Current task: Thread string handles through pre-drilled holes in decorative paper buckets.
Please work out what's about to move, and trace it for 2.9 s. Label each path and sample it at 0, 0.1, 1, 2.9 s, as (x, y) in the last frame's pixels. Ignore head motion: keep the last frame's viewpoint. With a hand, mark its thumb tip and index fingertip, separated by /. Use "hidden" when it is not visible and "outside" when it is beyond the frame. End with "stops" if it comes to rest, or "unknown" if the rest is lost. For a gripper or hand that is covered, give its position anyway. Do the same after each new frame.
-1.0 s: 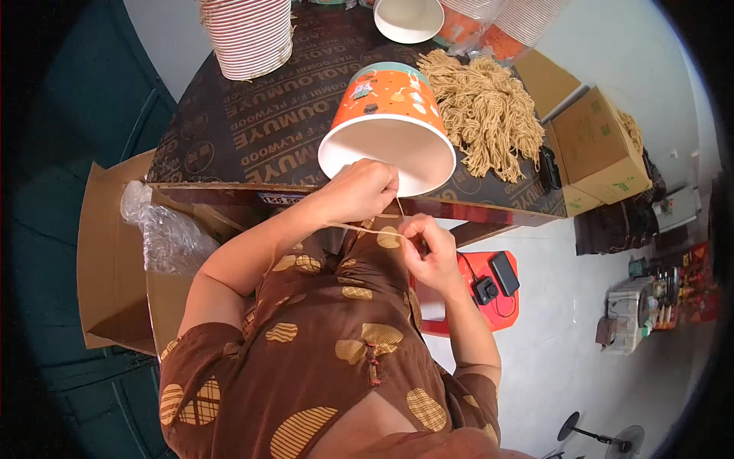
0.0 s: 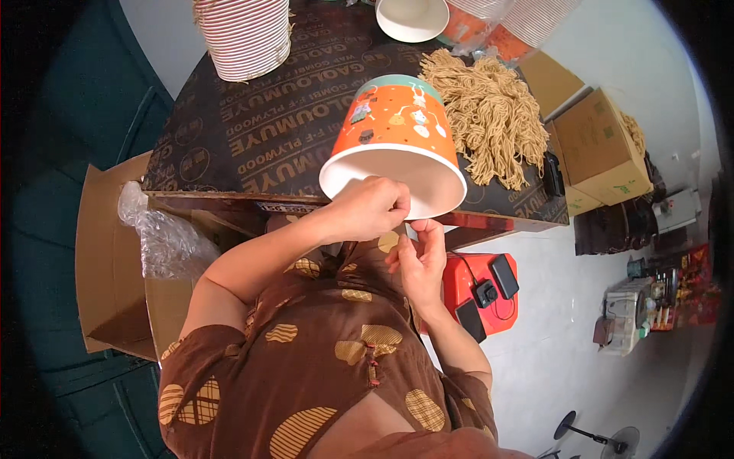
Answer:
orange patterned paper bucket: (393, 147) (399, 147) (408, 137) (403, 134)
tan string handle: (407, 223) (408, 224) (415, 203) hidden
left hand: (400, 212)/(399, 211) (404, 213)/(403, 213) (412, 193)/(410, 197) (400, 194)/(398, 194)
right hand: (402, 236)/(412, 227) (402, 236)/(412, 226) (412, 206)/(417, 206) (409, 206)/(413, 198)

